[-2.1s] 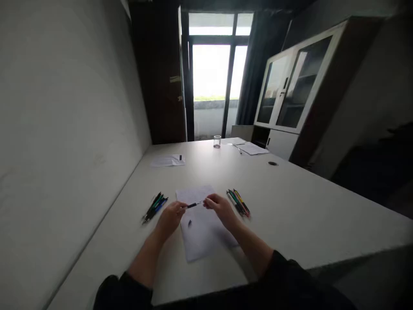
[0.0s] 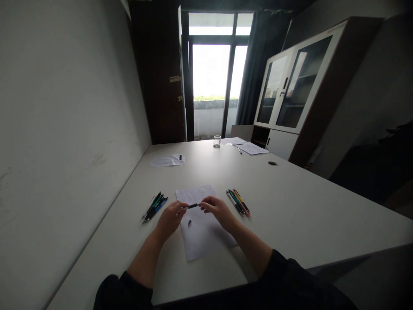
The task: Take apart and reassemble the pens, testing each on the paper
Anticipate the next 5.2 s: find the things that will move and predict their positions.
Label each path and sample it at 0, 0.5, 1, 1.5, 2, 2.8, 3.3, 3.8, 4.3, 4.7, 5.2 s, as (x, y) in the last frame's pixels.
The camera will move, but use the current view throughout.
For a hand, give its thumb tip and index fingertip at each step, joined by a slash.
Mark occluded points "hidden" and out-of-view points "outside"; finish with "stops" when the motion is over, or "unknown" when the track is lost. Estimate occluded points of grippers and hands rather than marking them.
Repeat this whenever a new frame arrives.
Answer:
small pen tip cone: (190, 223) (190, 223) (190, 223) (191, 222) hidden hidden (193, 222) (195, 219) stops
right hand: (202, 204)/(202, 205) (201, 205)/(201, 206) (199, 211)/(198, 211) (194, 225)/(189, 223) (193, 225)/(190, 224) (195, 223)/(192, 223) (199, 223)/(192, 223) (199, 220)/(194, 222) stops

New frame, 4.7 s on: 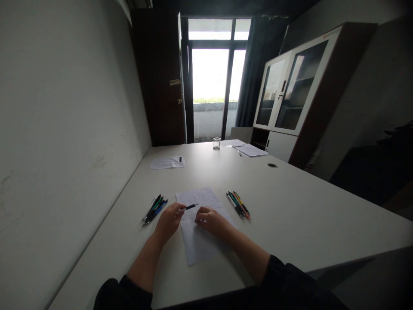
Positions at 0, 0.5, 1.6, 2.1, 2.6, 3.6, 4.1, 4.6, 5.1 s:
small pen tip cone: (197, 222) (197, 222) (197, 219) (197, 219) (197, 219) (203, 205) (201, 206) stops
right hand: (198, 223)/(195, 224) (198, 222)/(195, 222) (197, 220)/(195, 222) (197, 220)/(195, 223) (198, 220)/(196, 221) (204, 205)/(204, 202) (202, 208)/(202, 204) stops

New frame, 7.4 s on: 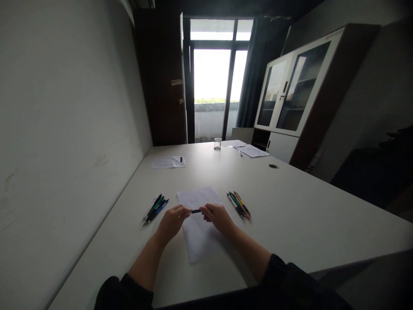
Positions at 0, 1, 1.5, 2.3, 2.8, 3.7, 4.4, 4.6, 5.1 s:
black and white pen: (192, 212) (191, 209) (192, 211) (191, 210) (192, 212) (192, 211) (193, 209) (194, 209) (212, 200)
left hand: (189, 215)/(193, 213) (186, 213)/(190, 211) (187, 214)/(191, 213) (186, 214)/(190, 212) (187, 214)/(191, 213) (187, 214)/(192, 213) (187, 211)/(187, 206) (188, 211)/(185, 198) (177, 207)/(179, 202)
right hand: (202, 207)/(204, 217) (201, 210)/(200, 208) (202, 209)/(202, 215) (201, 211)/(201, 210) (203, 211)/(204, 217) (202, 210)/(204, 215) (200, 214)/(199, 212) (199, 215)/(198, 213) (210, 203)/(220, 185)

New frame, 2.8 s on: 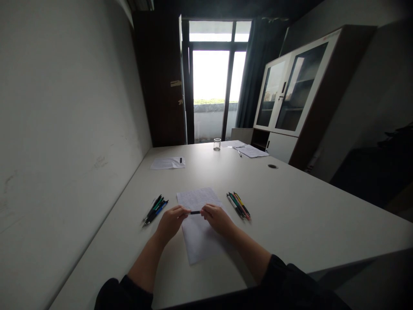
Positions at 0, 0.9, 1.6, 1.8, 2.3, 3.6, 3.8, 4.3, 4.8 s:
black and white pen: (192, 213) (192, 212) (193, 210) (194, 210) (212, 200) (211, 201) (211, 200) (211, 201) (214, 202)
left hand: (187, 215)/(191, 214) (187, 215)/(192, 214) (187, 212)/(187, 207) (188, 212)/(185, 199) (177, 208)/(179, 203) (178, 213)/(181, 209) (178, 214)/(181, 209) (180, 214)/(182, 209) (188, 222)/(186, 211)
right hand: (202, 211)/(204, 218) (202, 211)/(204, 216) (200, 215)/(199, 212) (199, 216)/(198, 214) (210, 203)/(220, 185) (210, 203)/(220, 185) (210, 203)/(219, 186) (209, 202)/(213, 190) (206, 201)/(206, 203)

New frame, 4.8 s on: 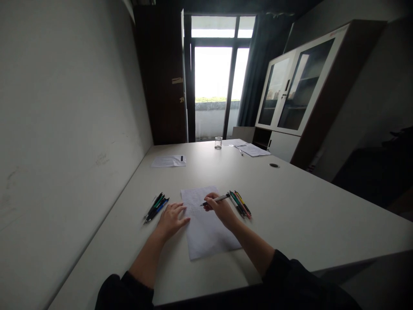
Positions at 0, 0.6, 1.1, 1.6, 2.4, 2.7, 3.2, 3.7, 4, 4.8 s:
black and white pen: (215, 200) (200, 202) (200, 201) (201, 201) (201, 201) (204, 199) (214, 198) (238, 196) (248, 195) (249, 199)
right hand: (207, 199)/(207, 201) (193, 202)/(194, 209) (194, 202)/(194, 210) (194, 202)/(196, 210) (195, 202)/(196, 210) (197, 199)/(196, 208) (210, 195)/(211, 187) (234, 194)/(235, 183) (244, 193)/(245, 182) (246, 197)/(244, 187)

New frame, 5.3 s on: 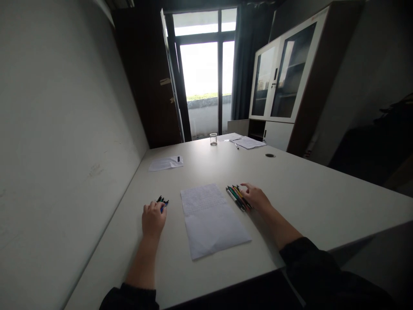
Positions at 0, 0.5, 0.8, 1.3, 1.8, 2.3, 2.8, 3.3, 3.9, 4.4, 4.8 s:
blue pen with black grip: (163, 208) (166, 210) (169, 210) (165, 199) (165, 208) (166, 207) (173, 207) (184, 206) (188, 210) stops
left hand: (164, 208)/(164, 205) (165, 211)/(165, 209) (167, 213)/(170, 206) (168, 201)/(166, 191) (164, 198)/(158, 189) (164, 198)/(157, 192) (171, 199)/(171, 198) (182, 207)/(178, 197) (188, 213)/(188, 209) stops
right hand: (241, 190)/(241, 186) (246, 187)/(245, 184) (246, 186)/(244, 182) (246, 185)/(244, 181) (245, 186)/(242, 181) (222, 198)/(217, 196) (184, 221)/(185, 219) (197, 208)/(199, 214) (199, 209)/(198, 209) stops

